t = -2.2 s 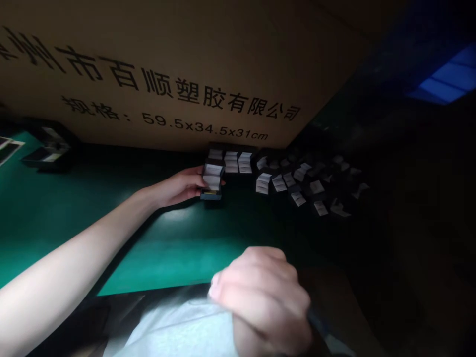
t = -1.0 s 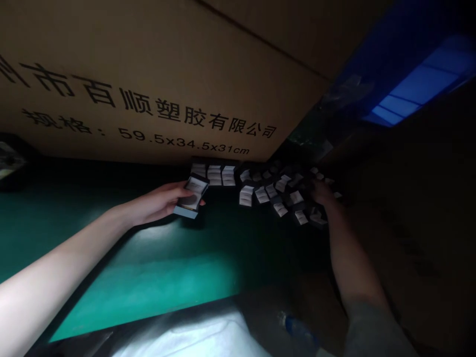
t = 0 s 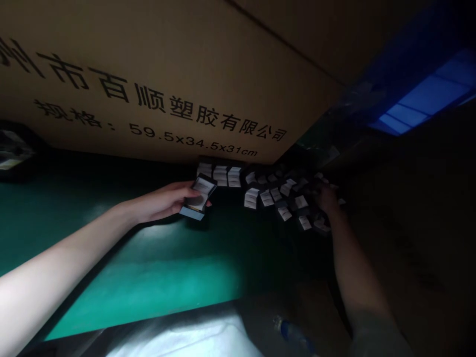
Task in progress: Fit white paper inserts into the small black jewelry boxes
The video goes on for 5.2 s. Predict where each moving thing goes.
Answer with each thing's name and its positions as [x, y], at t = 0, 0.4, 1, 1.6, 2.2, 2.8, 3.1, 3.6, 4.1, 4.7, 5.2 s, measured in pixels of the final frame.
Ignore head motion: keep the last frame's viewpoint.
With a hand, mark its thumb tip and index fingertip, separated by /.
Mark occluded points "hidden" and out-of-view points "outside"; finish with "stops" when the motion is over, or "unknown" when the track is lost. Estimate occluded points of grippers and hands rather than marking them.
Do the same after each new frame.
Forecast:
black jewelry box with white lining: [198, 197] [198, 197] [198, 194] [180, 182] [191, 190] [194, 196] [198, 193] [204, 191] [205, 192] [199, 189] [203, 187]
white ridged insert: hidden [324, 186] [288, 182] [200, 216] [212, 197] [199, 202] [202, 198] [203, 197] [204, 201] [202, 196] [203, 193]
left hand: [204, 193]/[210, 191] [204, 192]/[209, 191] [202, 186]/[207, 187] [167, 151]/[195, 167] [188, 167]/[198, 175] [192, 180]/[200, 180] [196, 185]/[201, 174] [201, 196]/[205, 177] [201, 200]/[205, 181] [195, 180]/[201, 176] [196, 202]/[201, 170]
right hand: [309, 189]/[311, 188] [320, 188]/[325, 185] [287, 185]/[298, 171] [203, 227]/[204, 210] [214, 205]/[215, 197] [202, 212]/[201, 206] [206, 208]/[204, 200] [203, 207]/[209, 199] [202, 208]/[208, 195] [204, 203]/[204, 200] [212, 200]/[203, 198]

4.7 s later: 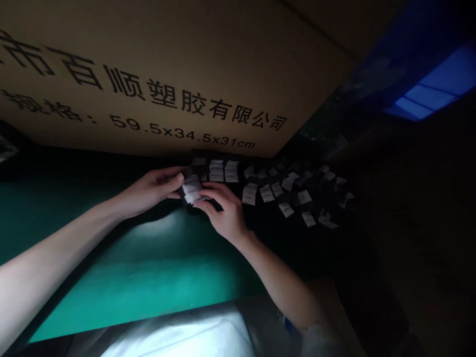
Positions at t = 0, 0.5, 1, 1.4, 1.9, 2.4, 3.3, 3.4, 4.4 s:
left hand: [185, 175]/[195, 171] [188, 199]/[194, 165] [186, 195]/[198, 169] [186, 194]/[197, 169] [188, 193]/[198, 171] [188, 201]/[194, 166] [187, 193]/[198, 164] [187, 193]/[198, 167] [191, 202]/[199, 167]

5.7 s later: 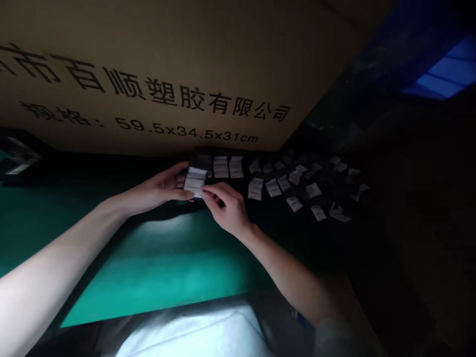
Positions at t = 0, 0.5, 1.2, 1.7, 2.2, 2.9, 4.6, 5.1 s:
black jewelry box with white lining: [196, 181] [198, 181] [195, 179] [196, 180] [199, 188] [247, 231] [347, 210] [349, 208]
white ridged insert: [194, 185] [196, 186] [193, 184] [194, 184] [196, 191] [249, 239] hidden hidden
left hand: [196, 194]/[204, 167] [195, 196]/[203, 166] [192, 191]/[198, 166] [189, 189]/[199, 168] [194, 193]/[199, 169] [198, 194]/[201, 208] unknown
right hand: [203, 195]/[198, 191] [204, 193]/[199, 183] [200, 194]/[194, 182] [201, 193]/[196, 184] [185, 210]/[198, 191] [253, 247]/[248, 232] [341, 220]/[334, 214] [342, 218]/[339, 213]

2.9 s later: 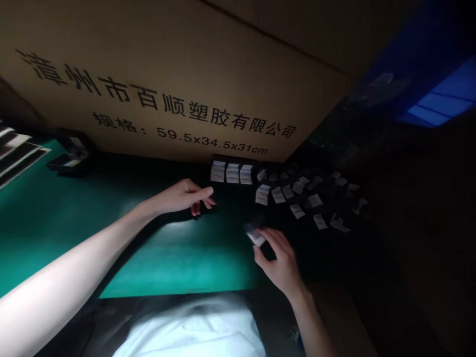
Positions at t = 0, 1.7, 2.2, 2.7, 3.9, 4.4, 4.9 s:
black jewelry box with white lining: [255, 231] [348, 221] [350, 219] [350, 220] hidden hidden hidden
unlined black jewelry box: [72, 153] [72, 153] hidden hidden [200, 187] stops
right hand: [260, 246]/[256, 231] [343, 231]/[336, 225] [344, 229]/[341, 224] [347, 230]/[344, 223] [345, 196]/[346, 192] [335, 196]/[335, 194] unknown

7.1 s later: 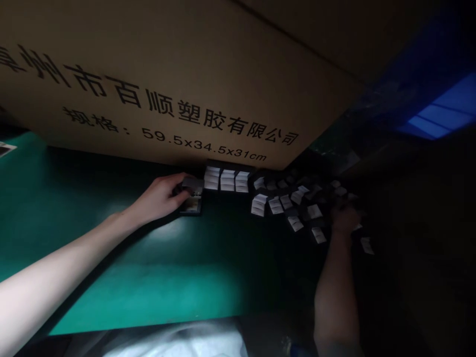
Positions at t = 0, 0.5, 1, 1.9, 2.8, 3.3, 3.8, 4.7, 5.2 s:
unlined black jewelry box: hidden [362, 206] [35, 223] [44, 144] [48, 152] stops
black jewelry box with white lining: [318, 233] [318, 233] [318, 233] [318, 233] [318, 233] [318, 233] [323, 232] [324, 225] [330, 224]
left hand: [192, 191]/[197, 186] [187, 174]/[197, 180] [192, 183]/[198, 177] [191, 188]/[199, 174] [197, 195]/[200, 189] stops
right hand: [339, 201]/[340, 203] [370, 199]/[368, 194] [28, 285]/[45, 264] [29, 174]/[34, 160] [336, 235]/[335, 228] [334, 231]/[333, 226] [318, 225]/[321, 227] [326, 226]/[320, 226] [332, 213]/[331, 218]

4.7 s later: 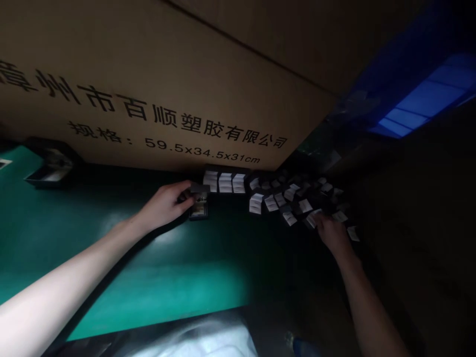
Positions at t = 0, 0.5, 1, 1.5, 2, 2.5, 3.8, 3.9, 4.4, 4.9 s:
unlined black jewelry box: [199, 201] [198, 201] [198, 202] [194, 201] [187, 194] [193, 190] [203, 201] stops
white paper insert: hidden hidden hidden [337, 196] [249, 201] [204, 207] [199, 210] stops
left hand: [197, 199]/[199, 194] [198, 198]/[199, 194] [197, 198]/[200, 193] [196, 196]/[199, 191] [192, 183]/[194, 179] [191, 202]/[197, 179] [206, 208]/[210, 180] [205, 208]/[212, 181] [206, 209]/[211, 181] [201, 212]/[213, 184]
right hand: [317, 220]/[312, 220] [321, 207]/[321, 212] unknown

